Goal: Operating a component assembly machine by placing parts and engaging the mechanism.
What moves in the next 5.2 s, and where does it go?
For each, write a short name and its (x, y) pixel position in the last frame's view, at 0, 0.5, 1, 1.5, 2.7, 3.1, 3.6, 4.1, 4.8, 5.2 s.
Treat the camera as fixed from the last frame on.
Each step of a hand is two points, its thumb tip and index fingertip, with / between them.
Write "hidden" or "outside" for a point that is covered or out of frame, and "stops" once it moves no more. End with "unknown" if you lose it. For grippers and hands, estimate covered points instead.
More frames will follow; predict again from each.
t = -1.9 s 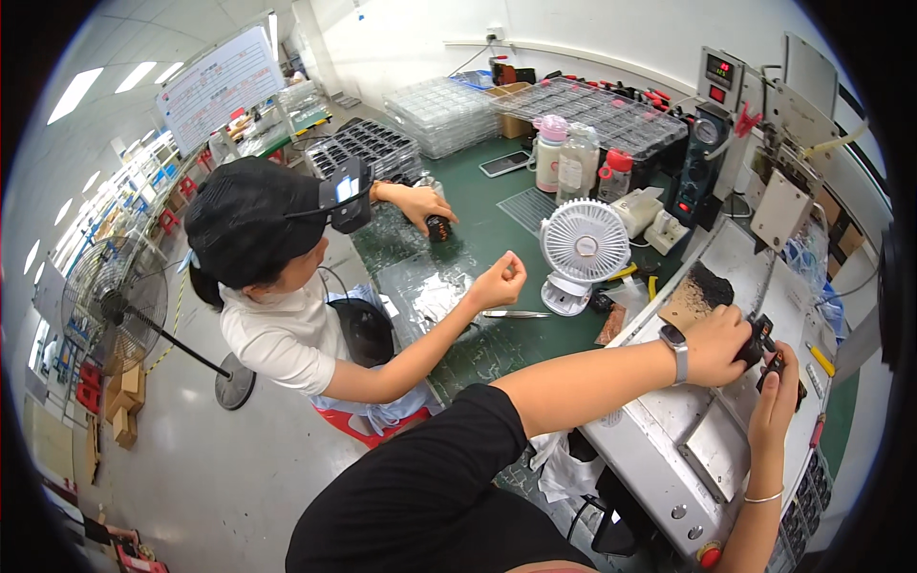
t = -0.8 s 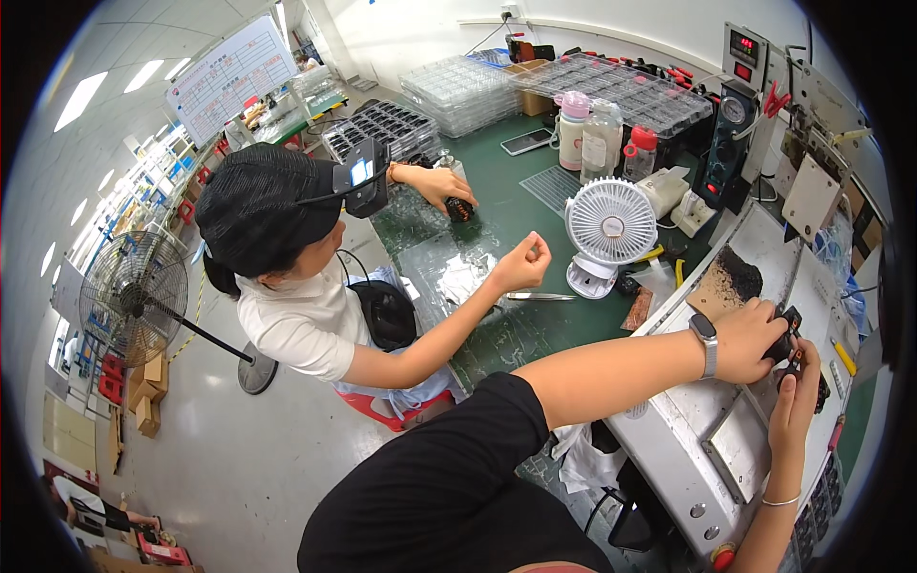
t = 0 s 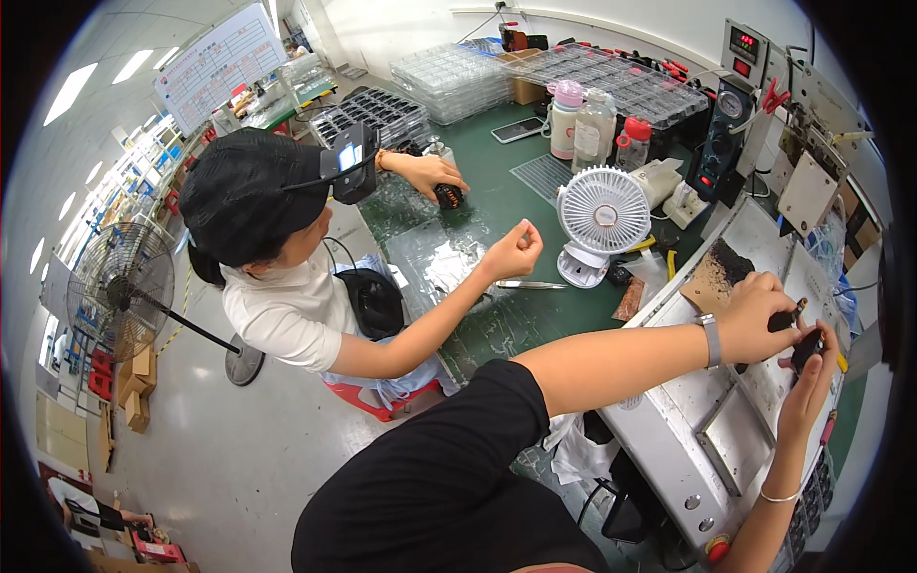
black watch case with orange buttons: (785, 318) (781, 270) (777, 261) (785, 265) (429, 267) stops
black watch case with orange buttons: (807, 348) (790, 307) (785, 312) (781, 328) stops
left hand: (787, 335)/(787, 313) (779, 283)/(782, 260) (777, 274)/(778, 254) (784, 279)/(783, 260) (422, 279)/(426, 273) (418, 280)/(419, 269) (425, 257)/(418, 253) (408, 247)/(413, 250) (417, 250)/(418, 242) (421, 255)/(419, 246)
right hand: (821, 357)/(819, 322) (781, 312)/(804, 288) (783, 318)/(795, 292) (779, 344)/(793, 314) (782, 338)/(795, 307) (778, 338)/(790, 307) (795, 356)/(804, 324) (803, 356)/(813, 323) (798, 353)/(808, 319) (807, 440)/(829, 388)

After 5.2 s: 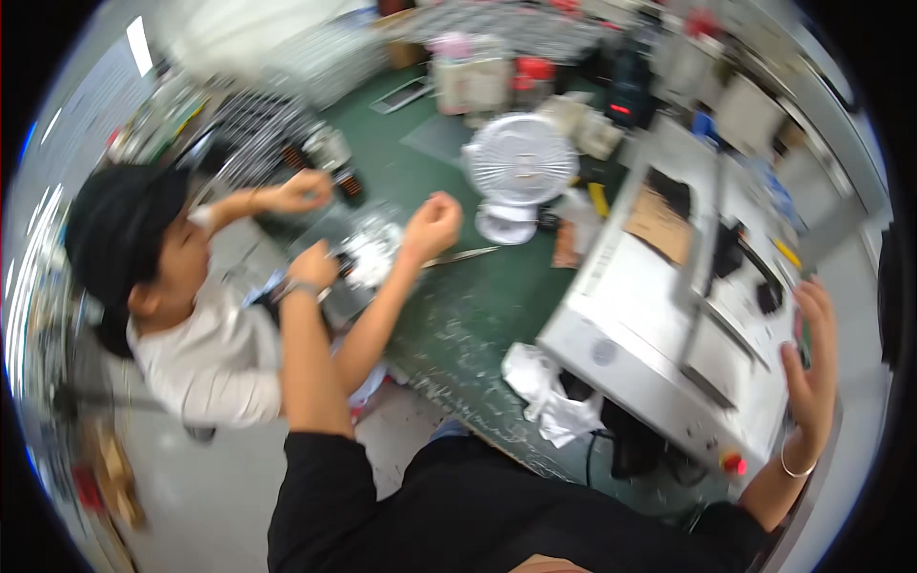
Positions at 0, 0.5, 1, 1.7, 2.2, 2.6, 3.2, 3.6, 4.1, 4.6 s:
cardboard piece with black residue: (661, 215) (661, 215) (661, 215) (661, 194) (696, 196) (701, 194) stops
left hand: (328, 260)/(323, 250) (726, 293)/(734, 244) (720, 258)/(735, 218) (668, 246)/(666, 184) (693, 224)/(679, 191) (697, 219)/(685, 196) (706, 224)/(695, 204) stops
right hand: (789, 347)/(798, 296) (635, 454)/(683, 416) (641, 424)/(681, 421) stops

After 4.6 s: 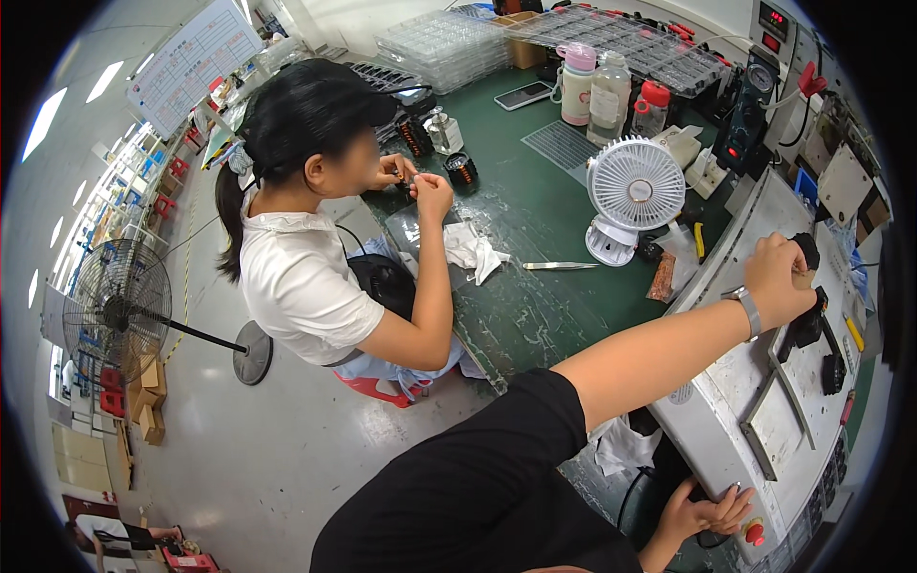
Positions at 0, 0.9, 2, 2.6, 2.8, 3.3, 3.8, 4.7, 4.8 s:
black watch case with orange buttons: (834, 372) (834, 372) (834, 372) (834, 372) (834, 372) (834, 372) (842, 328) (813, 362) (811, 362)
cardboard piece with black residue: (804, 261) (804, 263) (802, 260) (791, 239) (792, 268) (775, 269) (781, 269) (810, 292) (810, 292)
left hand: (801, 291)/(796, 273) (799, 293)/(795, 277) (796, 292)/(790, 273) (788, 268)/(773, 238) (776, 294)/(777, 258) (752, 323)/(769, 283) (757, 311)/(773, 280) (811, 335)/(818, 339) (811, 338)/(820, 337)
right hand: (708, 476)/(738, 487) (708, 476)/(738, 486) (687, 491)/(727, 492) (722, 557)/(760, 541) (755, 547)/(771, 539) (836, 328)/(858, 314) (835, 330)/(850, 308) (790, 375)/(820, 332) (785, 378)/(816, 335)

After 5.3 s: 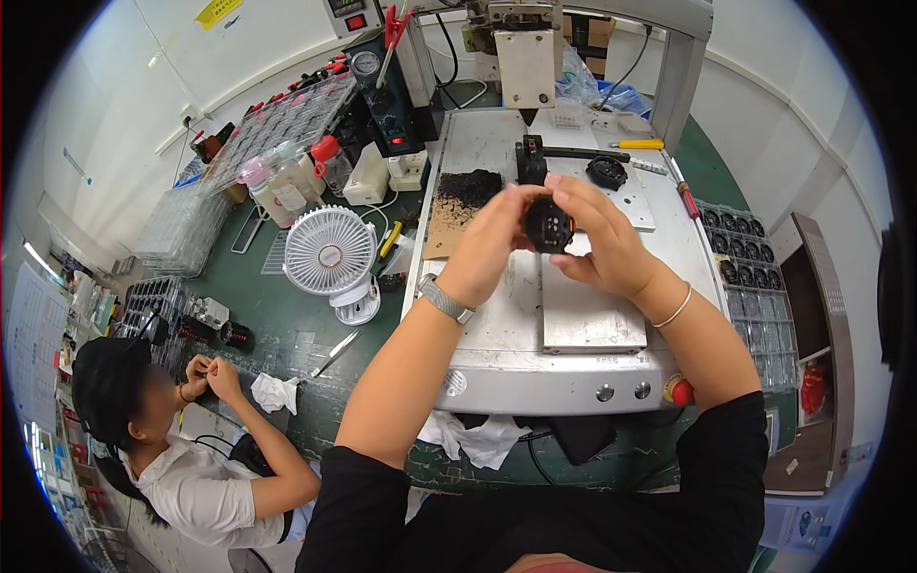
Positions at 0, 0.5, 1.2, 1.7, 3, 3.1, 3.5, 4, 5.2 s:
black watch case with orange buttons: (533, 153) (539, 184) (532, 156) (507, 172) (497, 166) (502, 169) (497, 168) (506, 174) (499, 182)
black watch case with orange buttons: (549, 225) (572, 161) (546, 214) (513, 219) (509, 220) (511, 220) (514, 223) (517, 226) (512, 217)
left hand: (524, 195)/(544, 192) (546, 188)/(534, 197) (545, 186)/(531, 175) (499, 165)/(507, 175) (499, 166)/(488, 158) (510, 170)/(494, 155) (514, 172)/(495, 153) (519, 173)/(508, 158) (509, 174)/(500, 155)
right hand: (550, 255)/(551, 196) (568, 180)/(579, 126) (543, 202)/(543, 174) (562, 231)/(554, 172) (566, 223)/(551, 168) (566, 223)/(552, 167) unknown

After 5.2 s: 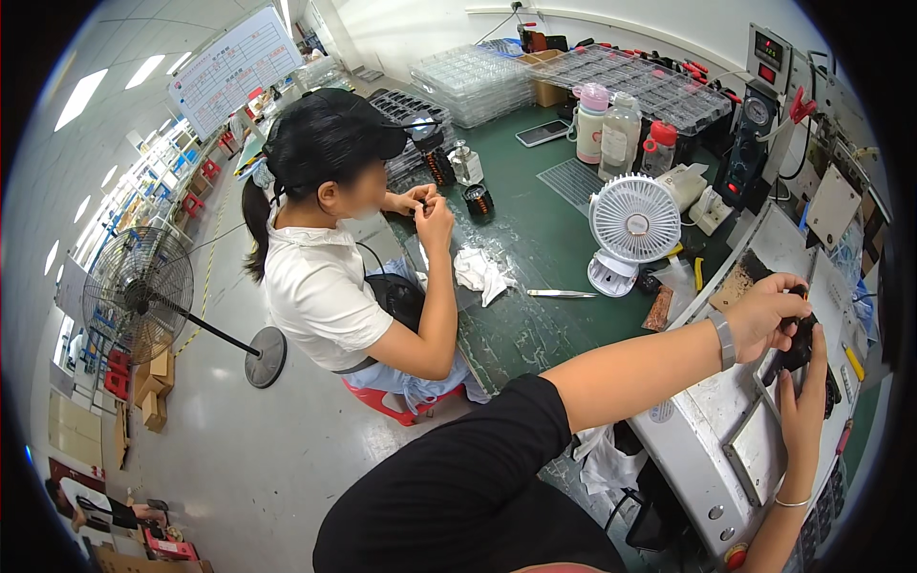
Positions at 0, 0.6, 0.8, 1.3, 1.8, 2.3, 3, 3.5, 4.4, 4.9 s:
black watch case with orange buttons: (794, 304) (787, 300) (782, 292) (777, 284) (777, 284) (779, 287) (783, 292) (790, 301) stops
left hand: (804, 307)/(804, 285) (795, 308)/(793, 292) (791, 305)/(788, 282) (798, 298)/(785, 288) (795, 305)/(783, 283) (790, 293)/(787, 296) (795, 303)/(788, 304) (802, 321)/(796, 315) stops

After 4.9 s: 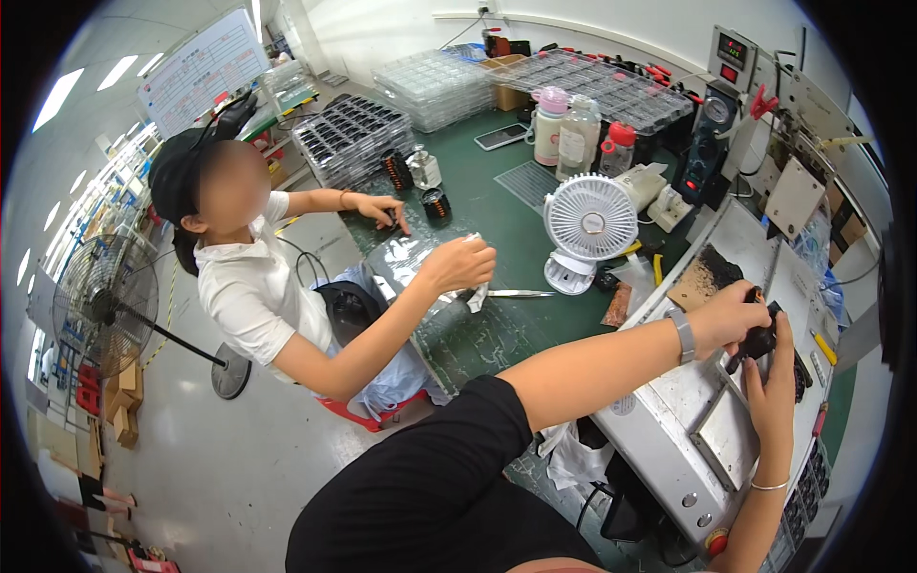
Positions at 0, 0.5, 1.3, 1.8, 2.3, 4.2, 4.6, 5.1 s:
black watch case with orange buttons: (752, 298) (755, 293) (759, 312) (436, 288) (448, 278) (489, 305) stops
black watch case with orange buttons: (761, 337) (765, 339) (768, 319) (767, 333) (766, 346) (790, 338) stops
left hand: (766, 317)/(760, 309) (774, 315)/(768, 297) (757, 329)/(753, 297) (447, 297)/(444, 271) (460, 289)/(444, 269) (664, 417)/(694, 404) (781, 342)/(787, 340) (754, 309)/(773, 315)

